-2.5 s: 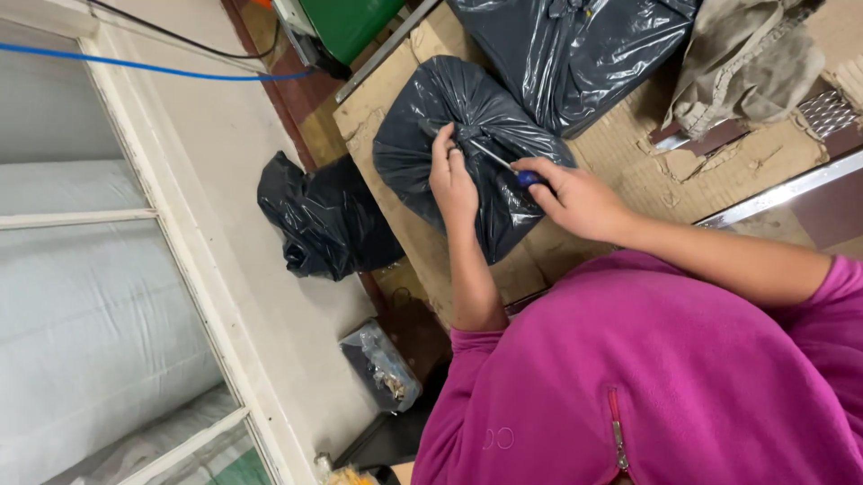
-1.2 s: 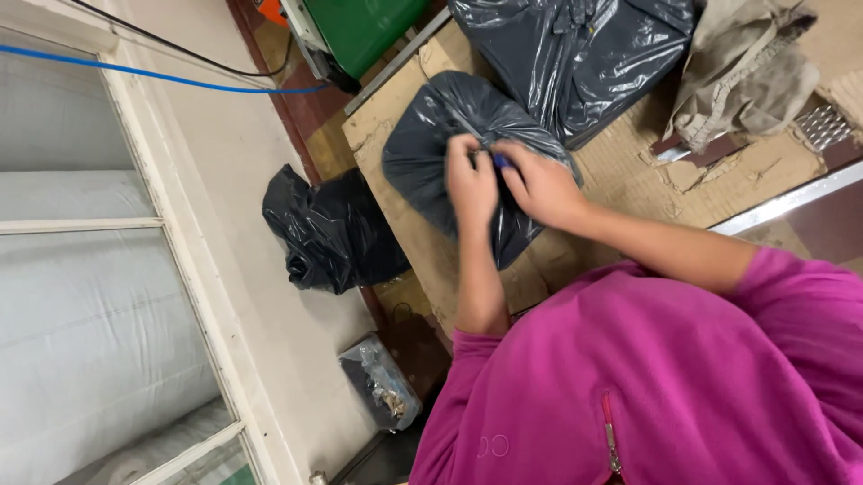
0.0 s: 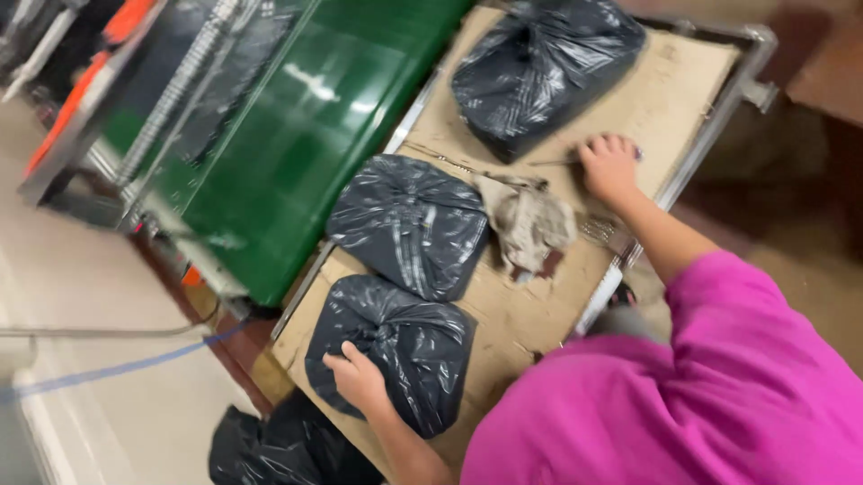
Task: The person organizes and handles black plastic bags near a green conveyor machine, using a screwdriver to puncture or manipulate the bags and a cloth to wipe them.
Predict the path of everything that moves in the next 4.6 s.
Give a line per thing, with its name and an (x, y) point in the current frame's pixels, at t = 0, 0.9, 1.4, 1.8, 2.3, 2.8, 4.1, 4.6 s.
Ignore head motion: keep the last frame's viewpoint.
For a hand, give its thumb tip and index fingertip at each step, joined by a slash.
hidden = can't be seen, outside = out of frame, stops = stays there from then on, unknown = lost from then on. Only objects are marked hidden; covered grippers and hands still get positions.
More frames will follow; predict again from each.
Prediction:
screwdriver with red and blue handle: (583, 162) (597, 168) (600, 164) (535, 161) stops
black plastic bag of packets: (391, 350) (405, 324) (402, 323) (400, 324) (376, 337) (374, 343) (344, 332) (321, 333)
left hand: (347, 344)/(338, 353) (386, 322)/(373, 333) (391, 321)/(380, 337) (395, 327)/(387, 341) (381, 342)/(382, 354) (370, 364)/(375, 367) (261, 474)/(259, 481) (370, 332)/(363, 316)
right hand: (586, 161)/(581, 144) (612, 169)/(618, 152) (609, 168)/(613, 147) (462, 257)/(447, 249) (368, 345)/(362, 346) (389, 337)/(373, 330) (379, 259)/(378, 252) (380, 330)/(390, 318)

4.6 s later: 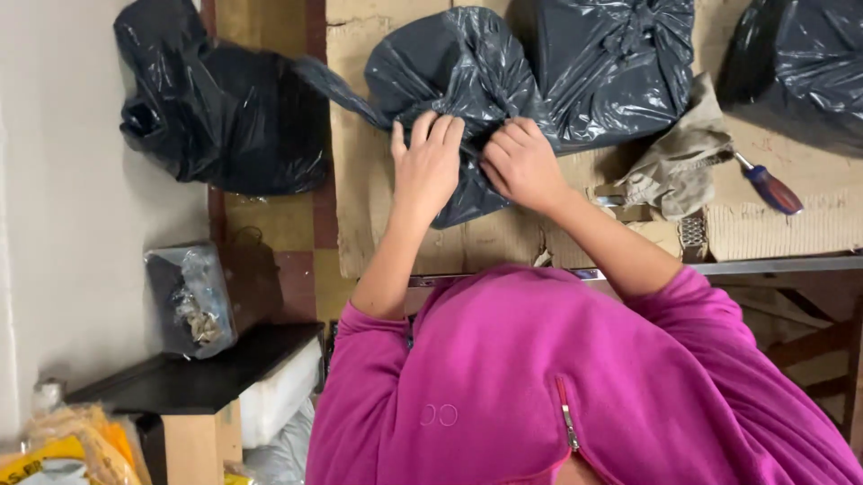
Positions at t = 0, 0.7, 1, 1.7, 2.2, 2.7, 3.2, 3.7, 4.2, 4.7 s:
black plastic bag of packets: (452, 115) (430, 128) (429, 141) (434, 119) (425, 119) (386, 100) (444, 94) stops
beige cloth rag: (678, 162) (678, 162) (678, 162) (678, 162) (678, 162) (678, 162) (676, 144) (630, 165) (722, 165) outside
left hand: (453, 147)/(459, 124) (477, 188)/(467, 147) (402, 97)/(397, 97) (429, 143)/(432, 91) (368, 142)/(337, 146) (306, 96)/(296, 108) (477, 210)/(481, 189) (590, 225)/(596, 180) (647, 203)/(648, 196) (633, 214)/(641, 193)
right hand: (474, 159)/(490, 155) (491, 232)/(506, 225) (487, 224)/(499, 202) (452, 166)/(451, 151) (526, 84)/(556, 42) (525, 111)/(525, 85) (654, 181)/(694, 126) (621, 191)/(637, 151) (734, 169)/(739, 149) outside

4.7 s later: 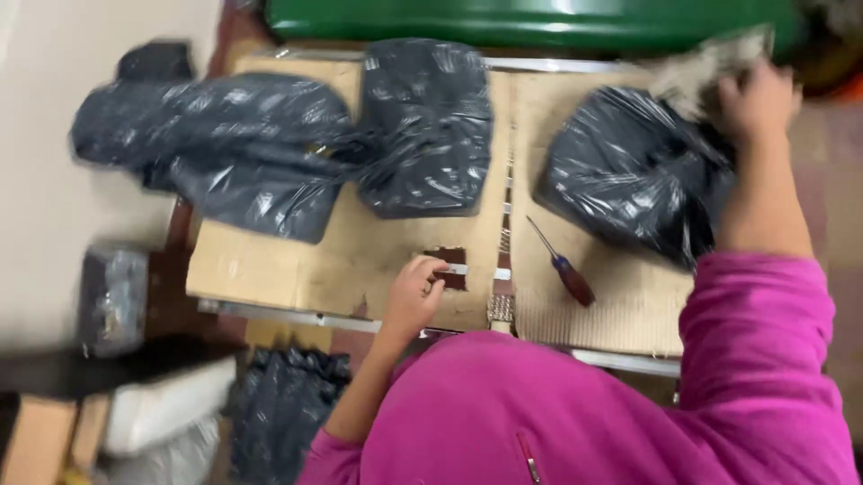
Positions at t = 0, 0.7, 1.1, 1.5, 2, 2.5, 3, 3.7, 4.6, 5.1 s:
beige cloth rag: (708, 70) (641, 80) stops
left hand: (437, 285)/(444, 267) (390, 205)/(482, 177) (374, 225)/(467, 205) (385, 225)/(412, 223) (421, 236)/(441, 238) (553, 372)/(568, 360) (539, 377)/(558, 369) (581, 420)/(589, 370) (579, 436)/(592, 398) (577, 438)/(590, 402)
right hand: (731, 83)/(744, 69) (454, 320)/(481, 291) (459, 318)/(466, 302) (592, 281)/(600, 273) (636, 418)/(649, 415) outside outside (682, 450)/(608, 397) outside outside

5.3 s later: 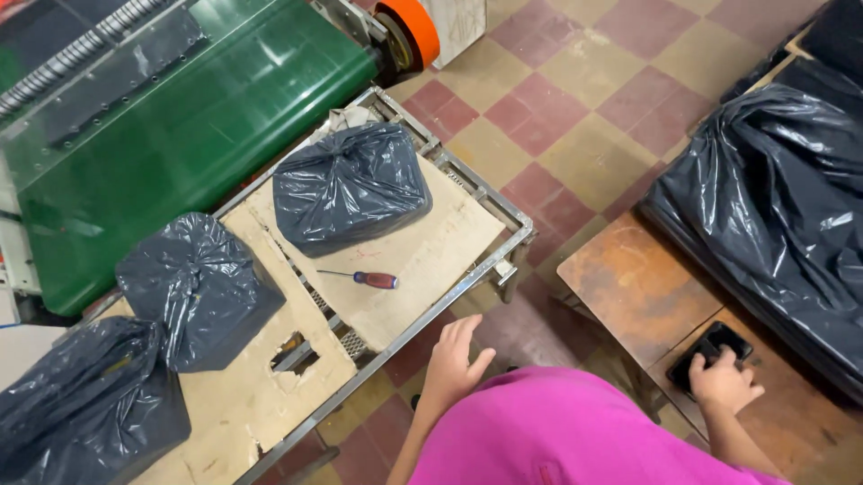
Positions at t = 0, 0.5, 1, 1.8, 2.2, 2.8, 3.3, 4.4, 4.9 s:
black plastic bag of packets: (198, 291) (198, 291) (198, 291) (184, 276) (177, 276) (138, 282) (122, 292) stops
left hand: (490, 353)/(479, 319) (484, 359)/(470, 327) (392, 383)/(373, 350) (210, 263)/(202, 244) (199, 265)/(202, 253) (178, 262)/(177, 254) (129, 318)/(186, 244) (100, 356)/(168, 255) (60, 332)/(136, 229)
right hand: (696, 356)/(715, 354) (609, 321)/(616, 304) (450, 339)/(442, 336) (192, 268)/(182, 253) (198, 266)/(202, 254) (182, 274)/(175, 259) (283, 150)/(215, 156) (220, 171)/(136, 184) (153, 321)/(129, 277)

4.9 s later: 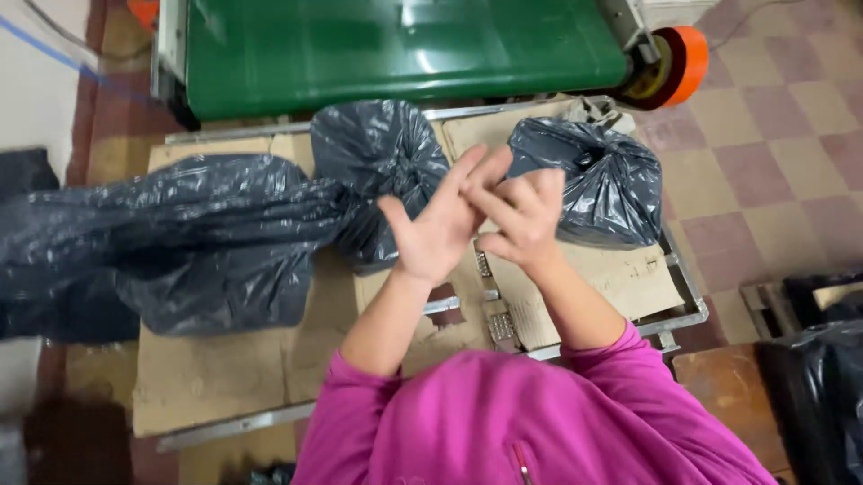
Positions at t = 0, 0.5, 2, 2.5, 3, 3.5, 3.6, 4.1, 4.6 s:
screwdriver with red and blue handle: hidden hidden (444, 249) (435, 245) (426, 240) (417, 227) (424, 226) (495, 291) (510, 309)
black plastic bag of packets: (378, 175) (378, 175) (391, 198) (393, 203) (387, 196) (383, 203) (387, 203) (369, 215) (356, 219)
left hand: (371, 200)/(487, 140) (323, 151)/(364, 113) (399, 190)/(414, 179) (408, 186)/(414, 179) (406, 189)/(413, 175) (405, 192)/(408, 180) (403, 187)/(402, 171) (385, 171)/(383, 165) (369, 173)/(348, 164)
right hand: (485, 256)/(471, 190) (429, 205)/(431, 170) (456, 272)/(451, 253) (446, 268)/(441, 237) (434, 262)/(432, 233) (431, 245)/(426, 219) (437, 247)/(431, 219) (506, 313)/(508, 287) (475, 295)/(482, 275)

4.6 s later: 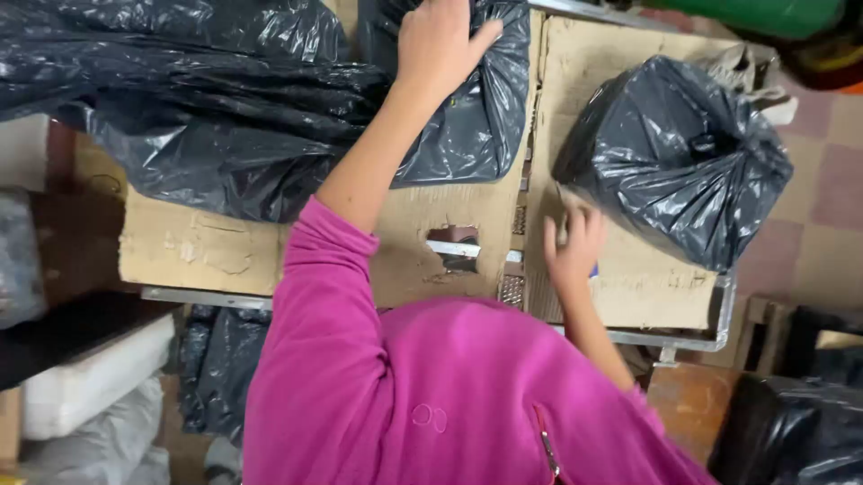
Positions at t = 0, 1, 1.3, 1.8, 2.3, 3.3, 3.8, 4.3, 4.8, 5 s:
screwdriver with red and blue handle: (585, 253) (582, 233) stops
black plastic bag of packets: (452, 81) (461, 82) (456, 74) (475, 78) (461, 64) (468, 82) (476, 81) (477, 90) (473, 51) (484, 33)
left hand: (492, 22)/outside outside (475, 55)/(468, 48) (470, 41)/(466, 35) (453, 64)/(452, 60) (481, 200)/(474, 189) (438, 179)/(437, 187) (460, 187)/(442, 133) (427, 16)/outside (483, 144)/(497, 125)
right hand: (549, 220)/(567, 202) (551, 78)/(549, 61) (479, 57)/(492, 29) (507, 26)/(504, 28) (481, 100)/(481, 55) (462, 209)/(468, 177) (493, 162)/(498, 149) (561, 62)/(610, 12) (561, 90)/(560, 89) (576, 166)/(579, 172)

